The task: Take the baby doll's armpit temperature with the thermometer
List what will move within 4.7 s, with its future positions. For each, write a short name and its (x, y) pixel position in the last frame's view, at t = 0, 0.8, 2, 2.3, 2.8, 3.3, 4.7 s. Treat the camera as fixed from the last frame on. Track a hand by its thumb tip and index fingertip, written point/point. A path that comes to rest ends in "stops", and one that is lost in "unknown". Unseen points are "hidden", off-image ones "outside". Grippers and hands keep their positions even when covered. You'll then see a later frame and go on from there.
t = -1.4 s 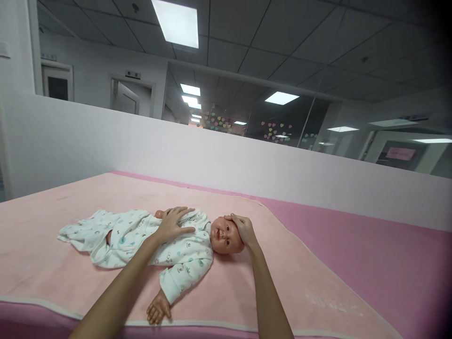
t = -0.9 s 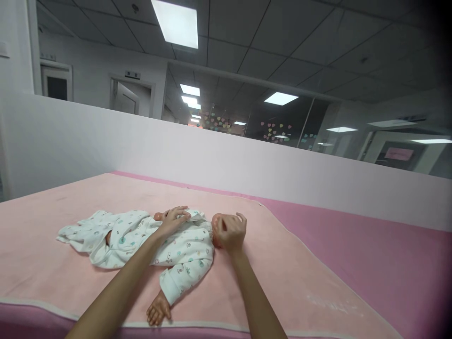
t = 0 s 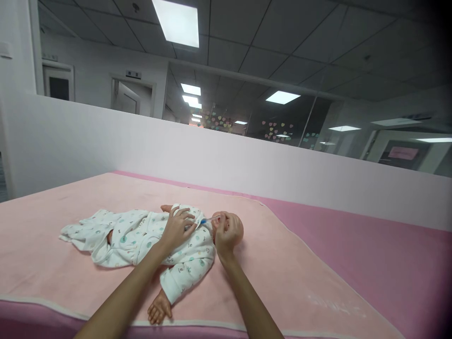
blue-capped glass thermometer: (208, 220) (199, 217) (238, 267) (240, 270) stops
left hand: (196, 223)/(197, 228) (187, 217)/(189, 213) (204, 230)/(207, 228) (197, 226)/(200, 226) (198, 225)/(204, 222) (197, 227)/(203, 225) (197, 225)/(200, 224)
right hand: (223, 216)/(219, 216) (224, 222)/(218, 222) (243, 262)/(241, 267) (202, 219)/(194, 219) (202, 228)/(197, 220) (204, 228)/(200, 222) (207, 227)/(200, 226)

